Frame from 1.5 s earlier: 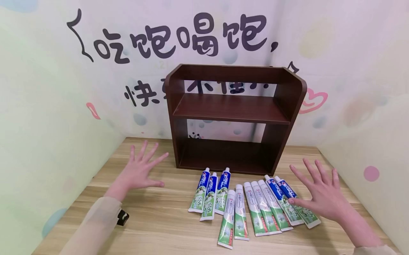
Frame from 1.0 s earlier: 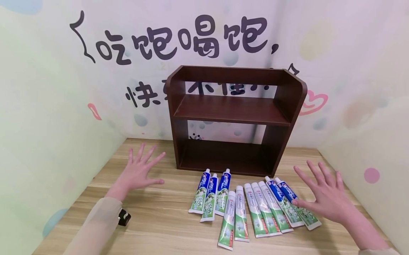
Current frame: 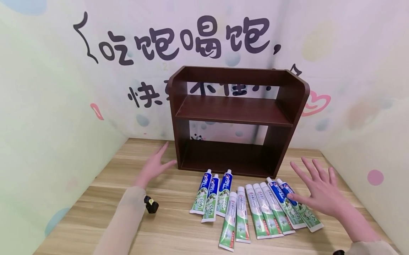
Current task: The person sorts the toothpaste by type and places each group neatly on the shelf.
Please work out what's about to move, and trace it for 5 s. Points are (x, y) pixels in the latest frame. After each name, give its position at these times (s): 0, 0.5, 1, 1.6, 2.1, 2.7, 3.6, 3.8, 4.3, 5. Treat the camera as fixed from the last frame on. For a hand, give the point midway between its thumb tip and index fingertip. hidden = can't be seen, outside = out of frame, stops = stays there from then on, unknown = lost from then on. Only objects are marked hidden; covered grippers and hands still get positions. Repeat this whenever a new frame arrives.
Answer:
left hand: (172, 151) (177, 152) (179, 155) (179, 156) (179, 157) (179, 159) stops

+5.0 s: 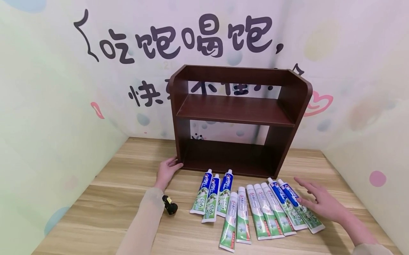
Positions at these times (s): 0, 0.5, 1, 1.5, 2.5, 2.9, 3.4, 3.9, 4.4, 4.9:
right hand: (294, 188) (292, 194) stops

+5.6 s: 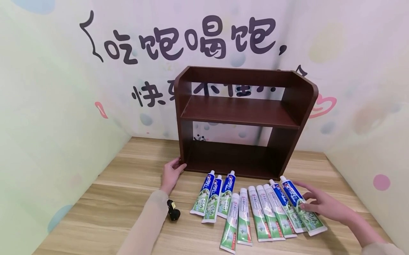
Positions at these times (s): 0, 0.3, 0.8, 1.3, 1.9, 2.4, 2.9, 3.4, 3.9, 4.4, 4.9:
blue and green Crest toothpaste tube: (304, 207) (294, 201) (282, 184) (273, 161) (264, 147) (260, 135) (251, 122) (241, 112) (232, 101) (220, 93) (208, 93)
right hand: (294, 192) (289, 187) (277, 172) (270, 150) (262, 134) (259, 122) (248, 112) (240, 102) (232, 95) (223, 88) (211, 89)

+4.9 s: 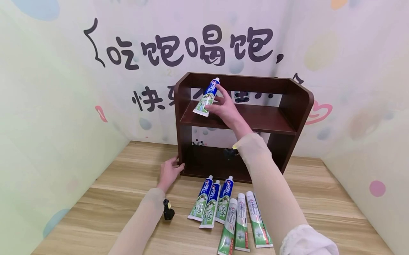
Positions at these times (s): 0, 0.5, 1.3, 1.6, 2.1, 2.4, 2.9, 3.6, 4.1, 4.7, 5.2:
blue and green Crest toothpaste tube: (207, 98) (205, 101) (202, 105) (201, 105) (200, 106) (200, 107) (197, 107) (197, 107) (196, 108) (192, 109) (191, 109)
right hand: (210, 94) (207, 98) (203, 101) (202, 103) (199, 105) (197, 107) (196, 108) (195, 108) (194, 108) (193, 109) (192, 112)

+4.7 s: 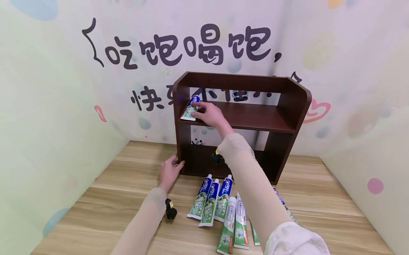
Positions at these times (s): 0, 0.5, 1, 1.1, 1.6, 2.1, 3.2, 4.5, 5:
right hand: (192, 108) (191, 111) (190, 113) (190, 113) (190, 113) (190, 113) (191, 112) (219, 138) (239, 155)

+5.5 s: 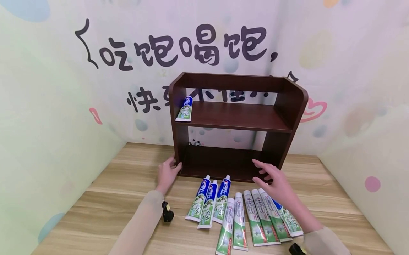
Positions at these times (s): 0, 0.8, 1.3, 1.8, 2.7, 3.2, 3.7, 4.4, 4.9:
right hand: (253, 170) (271, 182) (275, 188) (276, 192) (275, 200) stops

